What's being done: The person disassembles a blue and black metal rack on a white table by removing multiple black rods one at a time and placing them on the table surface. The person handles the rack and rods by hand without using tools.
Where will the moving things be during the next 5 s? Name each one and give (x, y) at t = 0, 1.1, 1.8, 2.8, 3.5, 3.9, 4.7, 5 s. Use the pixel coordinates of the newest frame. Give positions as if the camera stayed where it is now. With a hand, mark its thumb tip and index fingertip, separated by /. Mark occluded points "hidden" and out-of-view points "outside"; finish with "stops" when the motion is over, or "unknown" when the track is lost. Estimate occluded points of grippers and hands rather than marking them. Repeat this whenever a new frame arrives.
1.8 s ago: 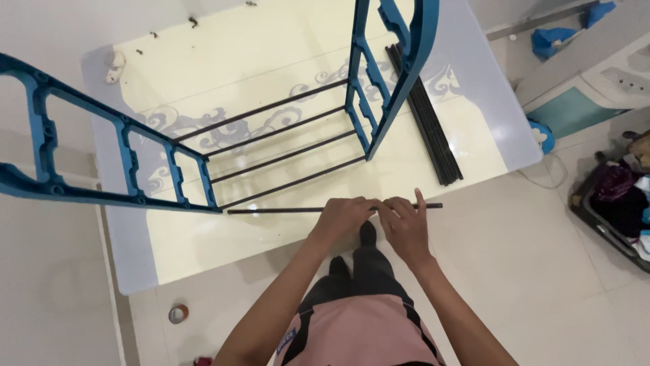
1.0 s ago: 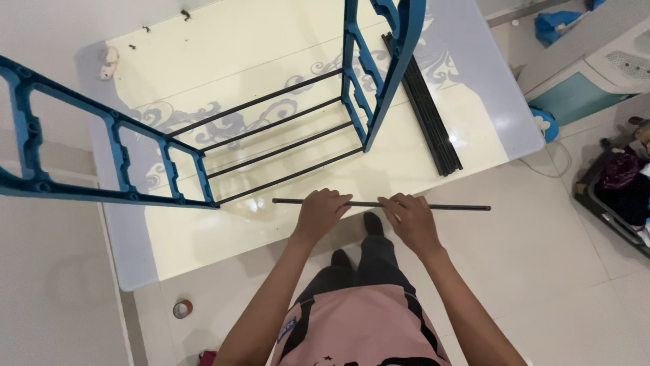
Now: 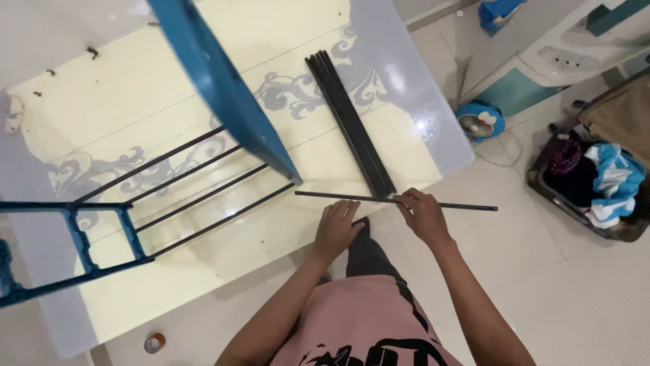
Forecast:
black metal rod: (396, 200) (382, 125) (369, 135) hidden hidden hidden hidden hidden
black metal rod: (154, 162) (154, 162) (154, 162) (154, 162) (154, 162) (154, 162) (158, 143) (175, 147)
left hand: (362, 226)/(357, 201) (368, 161)/(352, 144) (370, 164)/(350, 144) (338, 191)/(319, 174) (266, 213)/(250, 196) (257, 197)/(245, 179) (255, 129)/(245, 109) (265, 124)/(260, 114)
right hand: (398, 204)/(394, 197) (386, 130)/(386, 127) (375, 139)/(372, 130) (338, 180)/(332, 165) (272, 209)/(270, 193) (265, 200)/(267, 179) (308, 137)/(307, 131) (269, 124)/(277, 115)

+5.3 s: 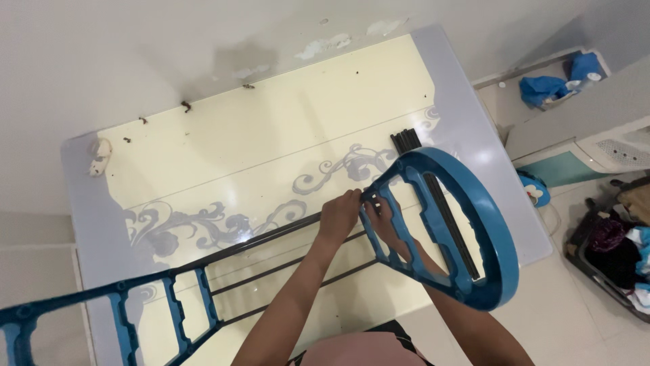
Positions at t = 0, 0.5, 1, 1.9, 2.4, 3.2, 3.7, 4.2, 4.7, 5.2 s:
black metal rod: (272, 233) (272, 234) (272, 234) (268, 238) (269, 235) (279, 235) (291, 228) stops
left hand: (359, 201)/(357, 198) (361, 200)/(356, 198) (362, 202)/(350, 203) (360, 211)/(354, 207) (330, 220)/(332, 217) (313, 230)/(314, 221) (231, 261)/(217, 258) (191, 269)/(173, 262) (193, 266)/(186, 262) (199, 266)/(194, 262)
right hand: (365, 203)/(367, 197) (365, 206)/(364, 195) (365, 202)/(366, 191) (373, 211)/(374, 193) (423, 235)/(418, 232) (327, 238)/(319, 219) (312, 227)/(309, 220) (246, 244)/(246, 237) (198, 262)/(199, 257) (200, 261)/(205, 255)

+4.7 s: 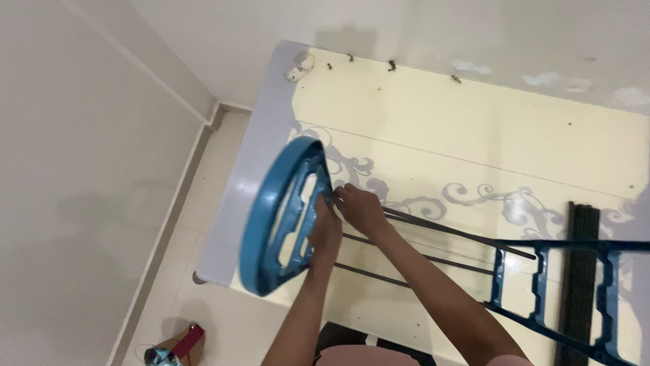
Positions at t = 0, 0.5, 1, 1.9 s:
black metal rod: (432, 226) (434, 229) (437, 232) (427, 239)
left hand: (328, 200)/(323, 193) (332, 203)/(327, 198) (332, 203)/(328, 198) (339, 227)/(336, 215)
right hand: (337, 199)/(338, 196) (337, 200)/(341, 198) (336, 202)/(343, 202) (344, 229)/(343, 221)

